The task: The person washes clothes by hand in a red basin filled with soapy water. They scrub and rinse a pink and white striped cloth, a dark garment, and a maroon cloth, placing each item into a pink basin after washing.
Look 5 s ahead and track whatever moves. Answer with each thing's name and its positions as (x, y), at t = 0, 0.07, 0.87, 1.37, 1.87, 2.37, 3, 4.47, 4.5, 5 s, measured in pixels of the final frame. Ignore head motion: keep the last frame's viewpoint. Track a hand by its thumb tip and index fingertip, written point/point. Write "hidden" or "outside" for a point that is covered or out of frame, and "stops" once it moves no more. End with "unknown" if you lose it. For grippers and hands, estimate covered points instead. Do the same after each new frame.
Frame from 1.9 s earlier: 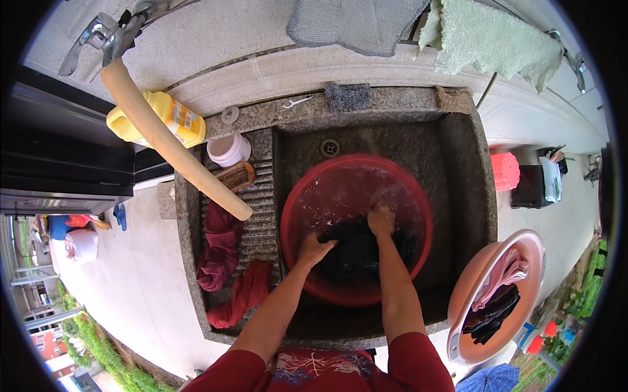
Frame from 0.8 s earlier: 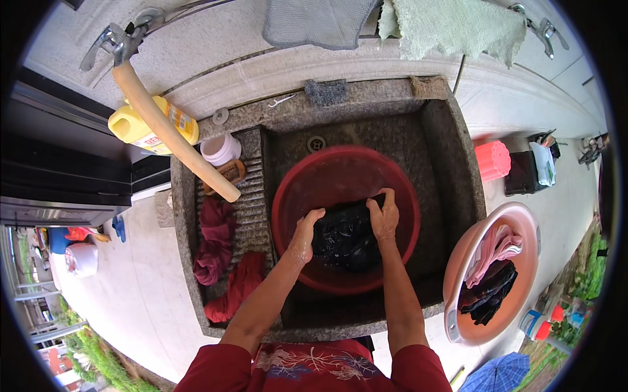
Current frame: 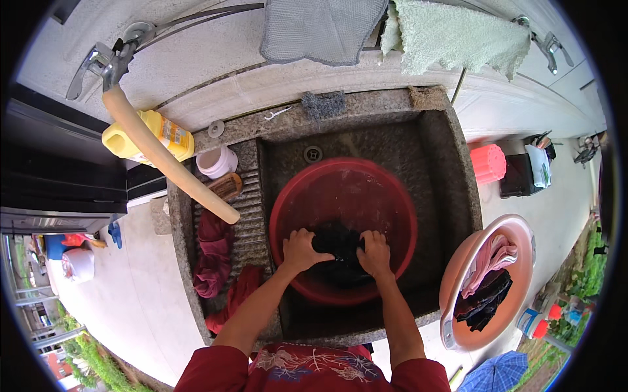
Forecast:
black garment: (339, 251) (340, 249) (344, 247) (346, 288) (328, 298) (314, 306) (340, 282) (350, 277) (351, 277) (357, 257)
left hand: (331, 252)/(311, 236) (331, 252)/(312, 237) (332, 244)/(346, 233) (315, 276)/(301, 214) (361, 290)/(374, 250) (280, 230)/(301, 226) (315, 246)/(338, 253) (347, 316)/(358, 272) (346, 317)/(358, 271) (351, 288)/(341, 246)
right hand: (361, 249)/(363, 237) (364, 246)/(368, 235) (337, 271)/(346, 237) (356, 297)/(345, 275) (327, 288)/(305, 253) (305, 302)/(300, 301) (349, 296)/(369, 286) (379, 285)/(355, 260) (377, 286)/(355, 263) (349, 241)/(351, 240)

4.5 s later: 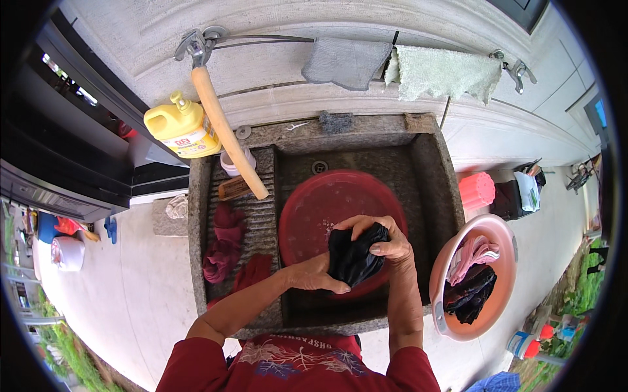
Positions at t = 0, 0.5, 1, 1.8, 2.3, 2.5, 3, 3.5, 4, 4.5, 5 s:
black garment: (354, 252) (356, 247) (362, 254) (360, 261) (340, 251) (345, 254) (358, 269) (345, 261) (345, 261) (381, 288) (362, 274)
left hand: (349, 290)/(358, 255) (350, 277)/(343, 236) (348, 280)/(356, 242) (341, 279)/(351, 249) (310, 238)/(324, 222) (330, 249)/(323, 207) (344, 324)/(391, 325) (352, 301)/(354, 296) (352, 293)/(352, 290) (388, 344)/(398, 342) (376, 312)/(374, 307)
right hand: (377, 252)/(358, 236) (351, 231)/(352, 232) (370, 244)/(352, 234) (357, 251)/(352, 241) (365, 250)/(368, 240) (391, 241)/(375, 236) (345, 260)/(339, 230) (331, 258)/(335, 252) (334, 256)/(333, 251) (370, 277)/(362, 282) (338, 276)/(340, 272)

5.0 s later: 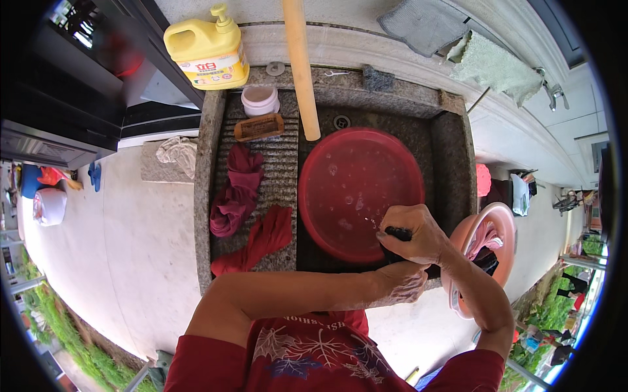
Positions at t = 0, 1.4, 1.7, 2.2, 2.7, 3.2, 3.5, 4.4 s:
black garment: (400, 238) (367, 246) (381, 248) (361, 225) (372, 222) (379, 220) (401, 235) (485, 247)
left hand: (403, 280)/(401, 275) (369, 232)/(355, 206) (391, 273)/(370, 215) (382, 245)/(374, 228) (348, 222)/(350, 188) (357, 185)/(370, 183) (393, 249)/(381, 218) (300, 229)/(294, 225)
right hand: (384, 238)/(385, 234) (391, 216)/(387, 221) (383, 230)/(380, 228) (358, 215)/(363, 213) (403, 206)/(401, 194) (382, 281)/(409, 250) (375, 274)/(409, 244) (468, 270)/(481, 255)

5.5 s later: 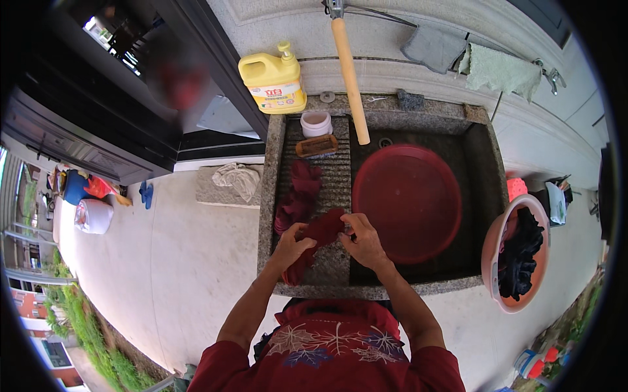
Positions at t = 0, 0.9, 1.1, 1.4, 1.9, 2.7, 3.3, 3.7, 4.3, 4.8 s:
red cloth: (316, 238) (409, 221) (407, 218) (398, 197) (434, 229) (559, 227) (529, 241) (530, 236) (524, 254) (524, 254)
maroon garment: (298, 196) (298, 196) (298, 196) (298, 196) (298, 196) (298, 196) (298, 196) (306, 196) (387, 199) (420, 195)
left hand: (316, 242)/(310, 226) (377, 223)/(384, 207) (372, 208)/(384, 195) (372, 192)/(387, 178) (374, 235)/(384, 231) (328, 218)/(329, 218) (325, 217)/(313, 201) (304, 208)/(297, 194) (380, 203)/(366, 184) (393, 168)/(383, 166)
right hand: (344, 234)/(345, 216) (450, 191)/(443, 179) (458, 197)/(452, 180) (420, 256)/(440, 206) (454, 219)/(449, 201) (559, 252)/(570, 237) (511, 266)/(522, 257) (515, 251)/(526, 245) (471, 175)/(460, 169) (458, 205)/(461, 198)

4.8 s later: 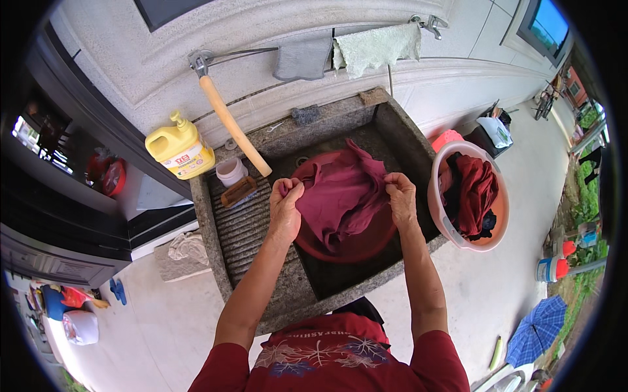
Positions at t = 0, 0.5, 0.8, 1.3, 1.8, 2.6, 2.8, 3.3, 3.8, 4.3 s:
maroon garment: (341, 196) (337, 210) (336, 222) (335, 211) (340, 227) (335, 237) (343, 218) (341, 216) (338, 219) (337, 220)
left hand: (302, 185)/(293, 187) (320, 209)/(303, 195) (316, 227)/(306, 212) (308, 199)/(309, 197) (325, 206)/(333, 206) (323, 213)/(333, 218) (312, 198)/(317, 205) (316, 202)/(316, 203) (315, 210)/(325, 208) (316, 209)/(306, 208)
right hand: (385, 187)/(384, 179) (350, 203)/(360, 185) (351, 203)/(358, 194) (353, 202)/(352, 190) (329, 193)/(334, 198) (324, 214)/(330, 219) (362, 182)/(364, 188) (352, 198)/(349, 196) (321, 204)/(325, 210) (353, 205)/(357, 200)

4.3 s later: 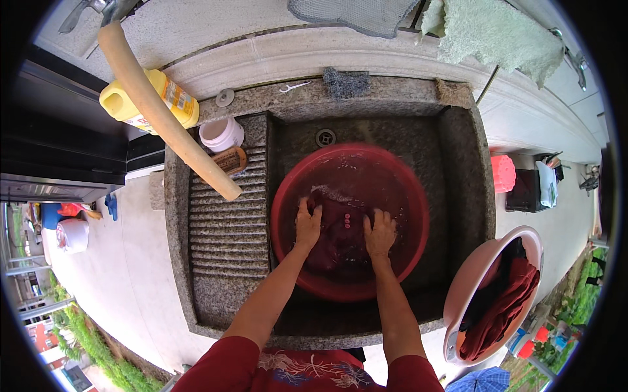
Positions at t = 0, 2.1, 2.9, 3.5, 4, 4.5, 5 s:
maroon garment: (341, 231) (308, 275) (324, 236) (329, 243) (331, 244) (327, 249) (328, 251)
left hand: (321, 206)/(310, 197) (285, 267)/(306, 256) (316, 204)/(308, 193) (313, 211)/(313, 201) (319, 200)/(330, 201) (312, 199)/(321, 210) (302, 209)/(315, 216)
right hand: (369, 217)/(376, 212) (366, 255)/(360, 243) (364, 211)/(371, 204) (391, 214)/(393, 209) (358, 216)/(358, 203) (311, 205)/(315, 217) (371, 234)/(372, 229)

